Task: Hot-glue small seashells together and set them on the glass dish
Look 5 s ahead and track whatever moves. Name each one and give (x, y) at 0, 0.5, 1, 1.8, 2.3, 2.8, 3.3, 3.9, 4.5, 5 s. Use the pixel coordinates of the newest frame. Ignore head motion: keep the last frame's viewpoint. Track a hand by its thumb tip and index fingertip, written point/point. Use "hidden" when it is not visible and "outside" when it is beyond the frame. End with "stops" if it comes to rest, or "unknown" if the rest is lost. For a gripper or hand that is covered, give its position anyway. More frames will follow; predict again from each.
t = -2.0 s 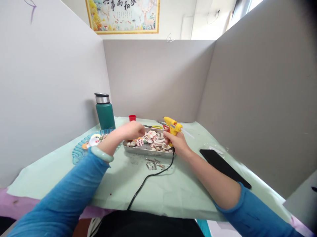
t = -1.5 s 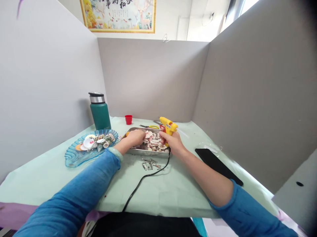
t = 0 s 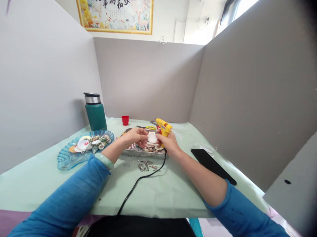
white scallop shell pair: (152, 138) (151, 138) (152, 138) (153, 140) (153, 138) (149, 133) (142, 130) stops
left hand: (151, 138)/(148, 137) (149, 134)/(147, 134) (152, 134)/(150, 136) (155, 136)/(153, 139) (154, 138)/(151, 135) (151, 132)/(148, 131) (144, 128)/(142, 128) stops
right hand: (156, 135)/(158, 132) (157, 136)/(158, 132) (156, 135)/(157, 132) (157, 134)/(159, 130) (158, 135)/(159, 130) (156, 132)/(158, 132) (154, 131)/(155, 137) (152, 133)/(155, 143) stops

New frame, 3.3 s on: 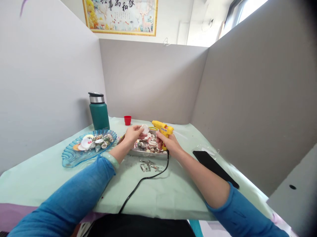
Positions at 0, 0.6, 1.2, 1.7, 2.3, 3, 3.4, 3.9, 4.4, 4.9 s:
right hand: (156, 131)/(158, 138) (155, 133)/(157, 143) stops

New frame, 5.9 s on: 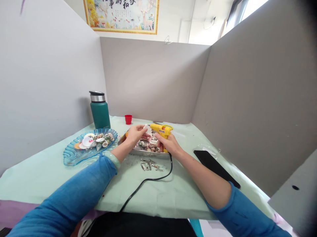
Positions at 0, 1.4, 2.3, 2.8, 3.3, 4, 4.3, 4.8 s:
yellow hot glue gun: (162, 130) (161, 132) (168, 128) (170, 127) stops
white scallop shell pair: (148, 130) (149, 133) (155, 134) stops
left hand: (150, 128)/(148, 128) (152, 129)/(149, 129) (157, 135)/(156, 132) (158, 137)/(156, 133) (158, 137)/(157, 135) (158, 134)/(157, 135) (158, 133)/(157, 134) (157, 133)/(157, 131)
right hand: (155, 134)/(158, 144) (153, 136)/(156, 142) (159, 133)/(162, 136) stops

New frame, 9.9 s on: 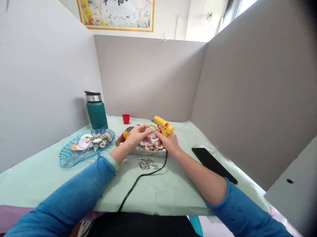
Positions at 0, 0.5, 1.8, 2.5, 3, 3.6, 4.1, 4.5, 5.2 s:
white scallop shell pair: (152, 133) (151, 133) (145, 128) stops
left hand: (154, 130)/(152, 129) (154, 130)/(152, 130) (148, 125)/(146, 128) stops
right hand: (156, 132)/(157, 136) (156, 133)/(157, 136) (154, 133)/(156, 137) (153, 136)/(155, 141) stops

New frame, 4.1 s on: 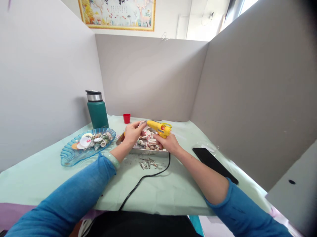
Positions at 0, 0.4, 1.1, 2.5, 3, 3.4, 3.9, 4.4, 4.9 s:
yellow hot glue gun: (161, 129) (161, 129) (161, 129) (167, 125) stops
white scallop shell pair: (144, 126) (144, 126) (144, 126) (152, 132) (152, 132) (152, 132) (151, 132) (150, 132) (148, 131)
left hand: (147, 123)/(147, 125) (147, 124)/(147, 125) (148, 124)/(147, 125) (154, 128)/(153, 130) (155, 129)/(154, 130) (155, 128)/(153, 130) (154, 128)/(153, 130) (152, 127)/(151, 129) (152, 127)/(151, 129)
right hand: (153, 135)/(157, 141) (154, 135)/(158, 142) (154, 135)/(157, 141) (157, 130)/(159, 134) (157, 132)/(159, 136) (157, 132)/(158, 136) (156, 133)/(156, 134) (156, 132)/(158, 135) (158, 130)/(159, 132)

